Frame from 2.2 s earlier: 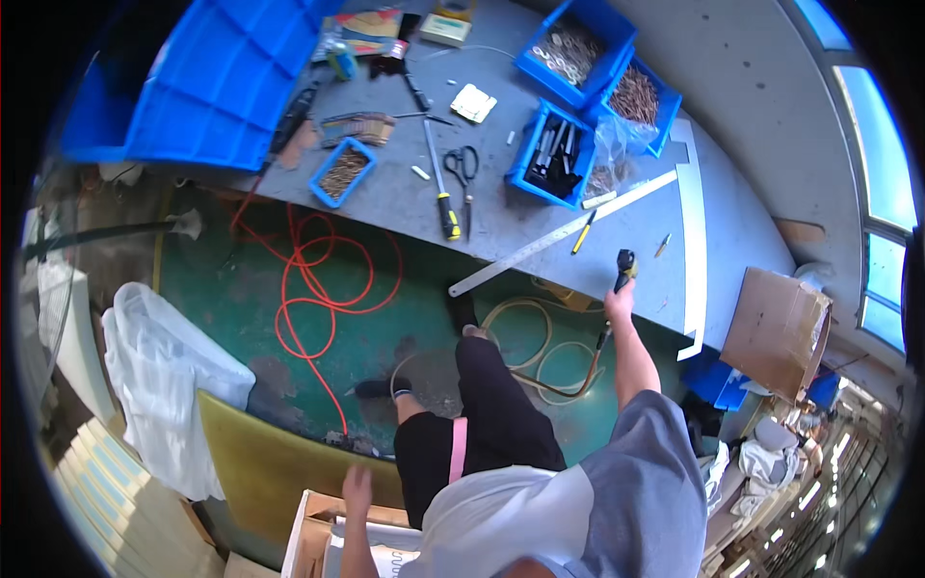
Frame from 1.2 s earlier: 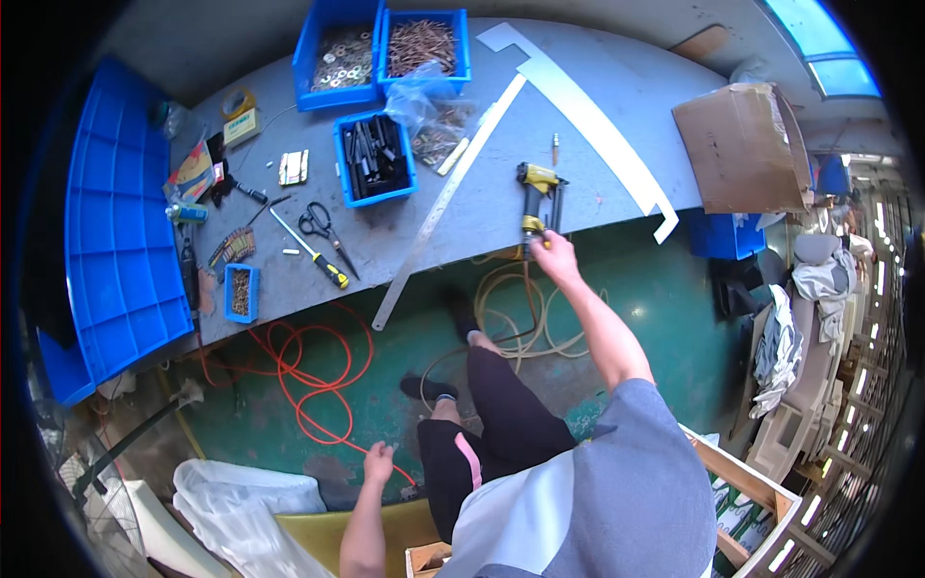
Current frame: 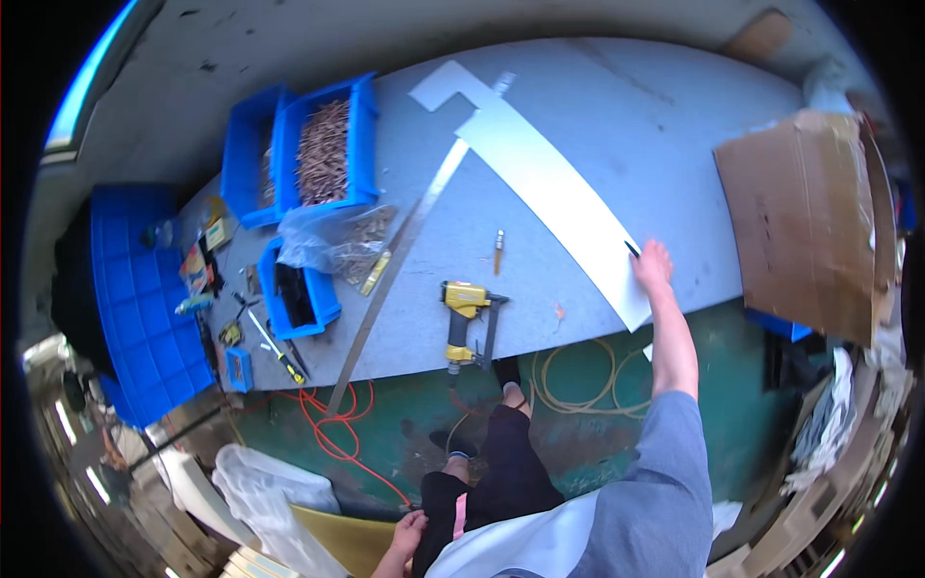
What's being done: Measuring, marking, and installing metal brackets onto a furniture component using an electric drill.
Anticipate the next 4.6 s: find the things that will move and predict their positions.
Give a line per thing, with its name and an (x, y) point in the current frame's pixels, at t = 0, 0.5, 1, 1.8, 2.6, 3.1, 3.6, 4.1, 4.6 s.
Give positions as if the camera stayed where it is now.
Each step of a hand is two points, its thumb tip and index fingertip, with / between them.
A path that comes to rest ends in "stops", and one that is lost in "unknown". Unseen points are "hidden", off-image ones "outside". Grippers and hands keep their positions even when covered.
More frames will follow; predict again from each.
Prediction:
yellow and black pen: (633, 250) (678, 256) (507, 472) outside outside outside outside outside outside
long white notched template: (552, 195) (585, 191) (230, 250) outside outside outside outside outside outside
left hand: (423, 517)/(424, 513) (440, 511)/(439, 504) (412, 499)/(403, 480) outside unknown
right hand: (631, 258)/(648, 247) (677, 261)/(678, 256) unknown

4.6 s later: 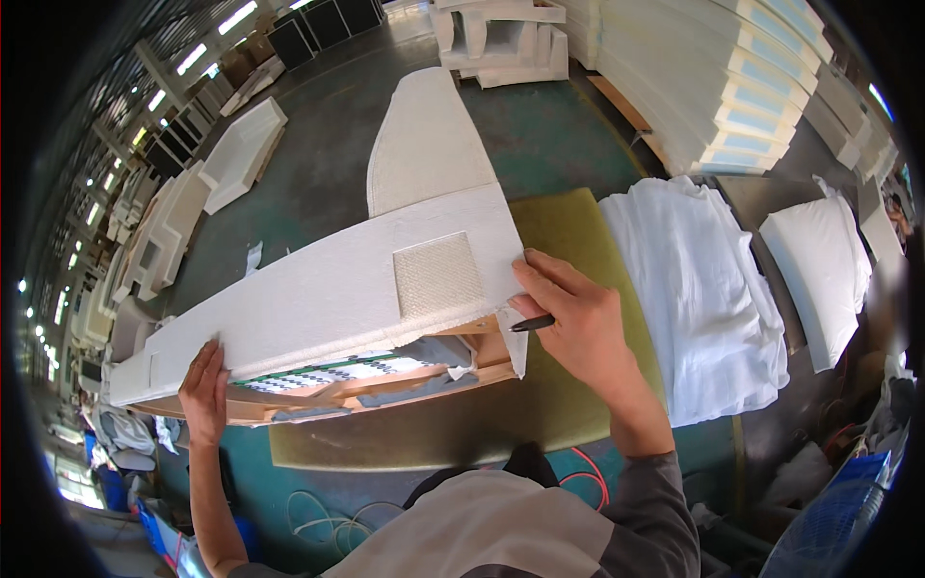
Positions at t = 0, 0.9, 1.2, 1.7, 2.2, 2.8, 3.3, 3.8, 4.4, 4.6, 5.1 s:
yellow and black pen: (535, 322) (556, 313) (573, 305) (597, 292) (621, 280) (498, 310) (528, 308) (544, 185) (450, 205) (470, 202) (462, 213)
long white notched template: (318, 301) (324, 295) (285, 311) (238, 326) (276, 328) (315, 287) (303, 305) (278, 317) (274, 318) stops
left hand: (219, 373)/(217, 352) (229, 377)/(222, 354) (254, 367)/(240, 345) (209, 390)/(193, 373) (207, 404)/(188, 379) (348, 344)/(335, 311) (361, 347)/(347, 315) (397, 342)/(377, 301) (411, 341)/(391, 297) stops
right hand: (523, 301)/(521, 266) (532, 299)/(529, 265) (584, 282)/(565, 253) (618, 263)/(628, 248) (596, 285)/(590, 252) (505, 295)/(507, 277) (520, 296)/(514, 270) (561, 208)/(533, 163) (419, 201)/(413, 221) (431, 234)/(433, 237) (427, 241)/(431, 240)

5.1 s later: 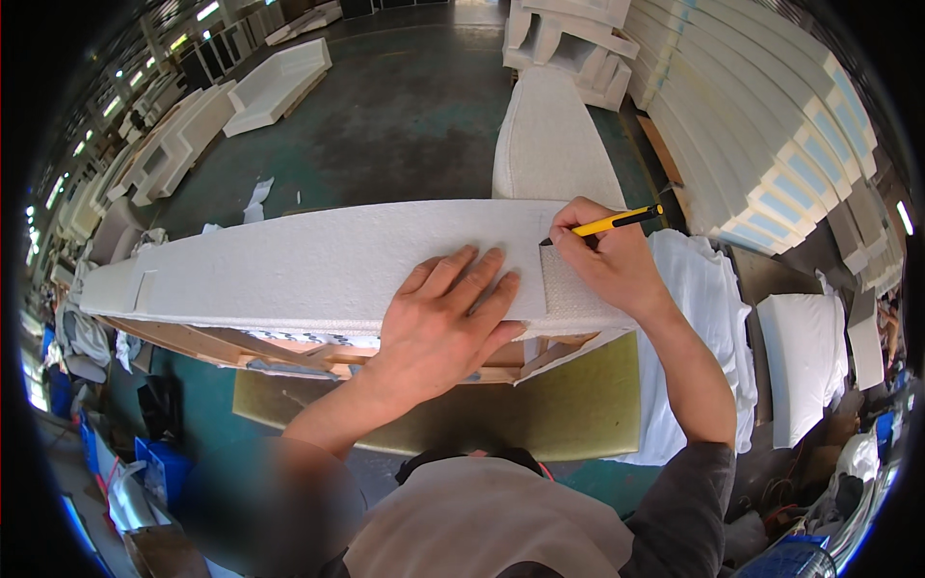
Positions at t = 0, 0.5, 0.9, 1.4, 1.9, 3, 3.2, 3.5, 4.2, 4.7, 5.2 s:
yellow and black pen: (603, 225) (604, 223) (615, 219) (677, 203) (121, 286) (142, 258) (146, 249) (145, 255) (144, 256) (158, 307) (97, 474)
long white notched template: (354, 260) (354, 258) (352, 257) (315, 249) (242, 255) (247, 255) (252, 256) (259, 257) (271, 256) (209, 246) hidden
left hand: (512, 329)/(510, 282) (511, 330)/(509, 282) (512, 330)/(510, 284) (509, 365)/(505, 298) (138, 314)/(128, 292) (157, 319)/(149, 292) (157, 319)/(149, 292) (158, 319)/(150, 293) (159, 319)/(151, 292) (119, 281)/(109, 274) unknown
right hand: (560, 238)/(562, 237) (561, 239)/(561, 239) (571, 230)/(574, 239) (636, 197)/(637, 200) (156, 282)/(153, 280) (161, 263)/(163, 266) (164, 257)/(166, 260) (163, 259)/(164, 262) (162, 262)/(164, 265) (189, 295)/(168, 269) unknown

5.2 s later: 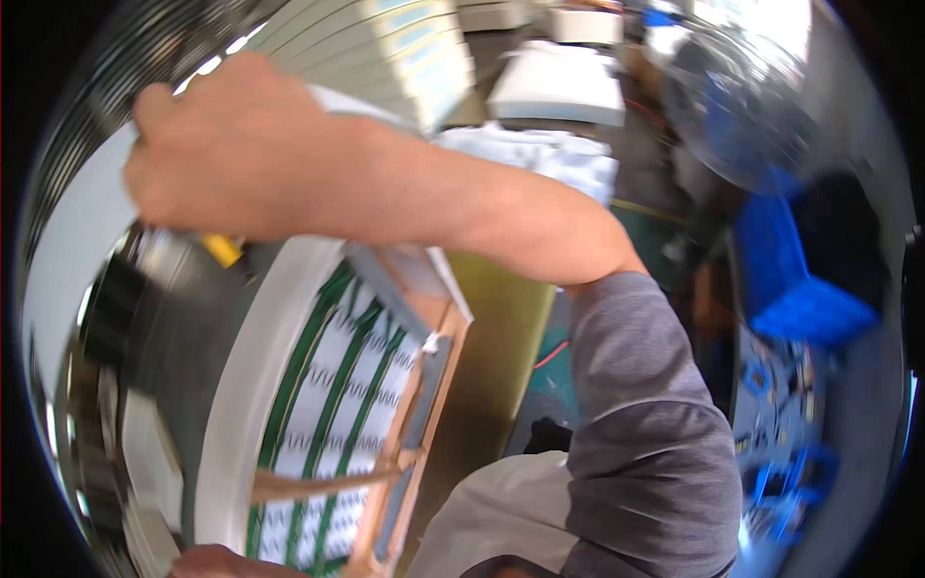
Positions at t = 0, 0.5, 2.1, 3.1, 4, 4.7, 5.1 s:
yellow and black pen: (221, 249) (732, 509) (757, 458) stops
long white notched template: (75, 238) (713, 373) outside stops
brass metal bracket: hidden hidden (780, 429) (779, 433) (634, 368) (359, 169) (350, 179)
brass metal bracket: hidden hidden hidden (769, 427) (578, 421) (472, 429) (523, 408)
left hand: (172, 534)/(140, 568) (512, 398)/(519, 372) (676, 486)/(674, 476) (773, 430)/(766, 428) (583, 424)/(582, 409) (475, 434)/(460, 420) (537, 409)/(532, 401)
right hand: (204, 184)/(211, 164) (736, 482)/(749, 464) (770, 436)/(781, 434) (775, 438)/(771, 432) (645, 360)/(641, 364) (373, 155)/(380, 164) (376, 179)/(351, 169)

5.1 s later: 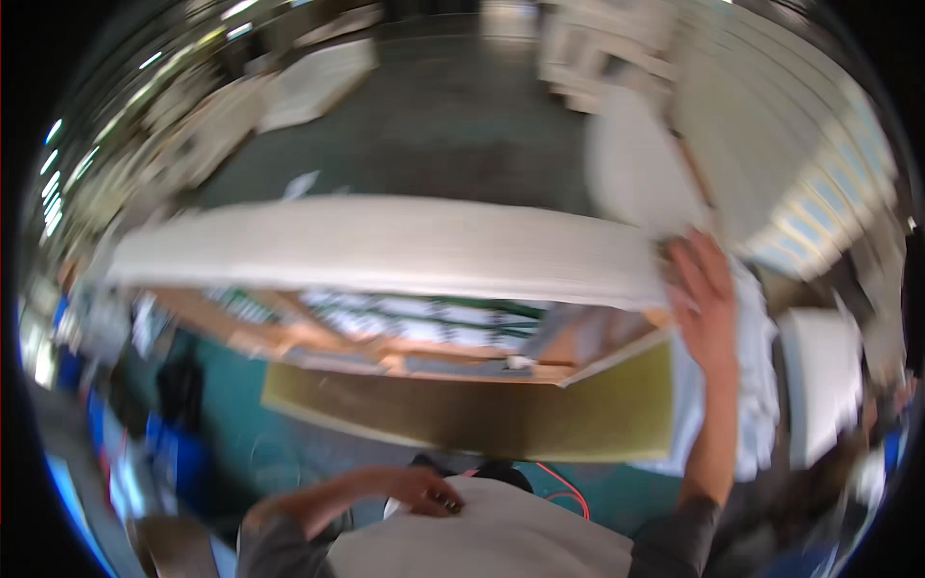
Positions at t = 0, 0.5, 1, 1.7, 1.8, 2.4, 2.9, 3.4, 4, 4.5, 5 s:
brass metal bracket: (671, 254) (683, 260) (701, 288) stops
brass metal bracket: (445, 501) (251, 298) (184, 226) (220, 231) hidden hidden hidden hidden hidden hidden (241, 258)
small blue tray of screws: outside outside outside outside outside outside outside outside (459, 574) outside (601, 539)
left hand: (443, 519)/(456, 506) (286, 320)/(255, 243) (202, 205)/(202, 210) (227, 254)/(232, 232) (214, 234)/(217, 216) (439, 433)/(453, 423) outside outside (439, 558)/(434, 556) outside (544, 501)/(533, 504)
right hand: (680, 289)/(684, 249) (683, 284)/(700, 243) (549, 374)/(561, 342) (464, 461)/(467, 449) (436, 459)/(442, 455) (445, 572)/(444, 570) outside outside outside outside outside

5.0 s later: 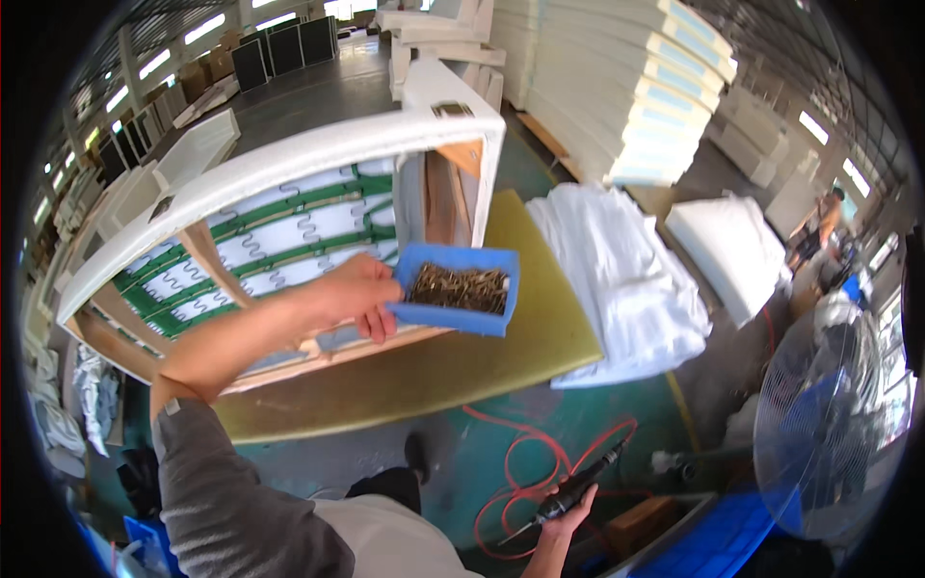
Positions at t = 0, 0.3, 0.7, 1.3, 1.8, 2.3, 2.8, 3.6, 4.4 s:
brass metal bracket: (451, 110) (451, 110) (451, 110) (451, 110) (451, 110) (451, 110) (451, 110) (451, 110) (462, 141)
small blue tray of screws: (457, 289) (441, 77) (442, 71) (442, 78) (448, 82) stops
black electric drill with orange cord: (572, 491) (608, 390) (587, 226) (612, 107) (590, 87) (560, 84) (561, 87) (583, 90) (580, 85)
left hand: (399, 294)/(397, 311) (411, 90)/(409, 109) (416, 85)/(410, 98) (414, 115)/(416, 112) (444, 122)/(439, 124) (470, 97)/(465, 105) (471, 134)/(475, 143) (501, 131)/(512, 140) (472, 185)/(465, 163)
right hand: (596, 486)/(578, 476) (639, 395)/(622, 373) (620, 246)/(612, 225) (633, 118)/(624, 115) (612, 89)/(600, 83) (590, 73)/(581, 71) (584, 77)/(575, 77) (597, 80)/(591, 83) (600, 78)/(588, 83)

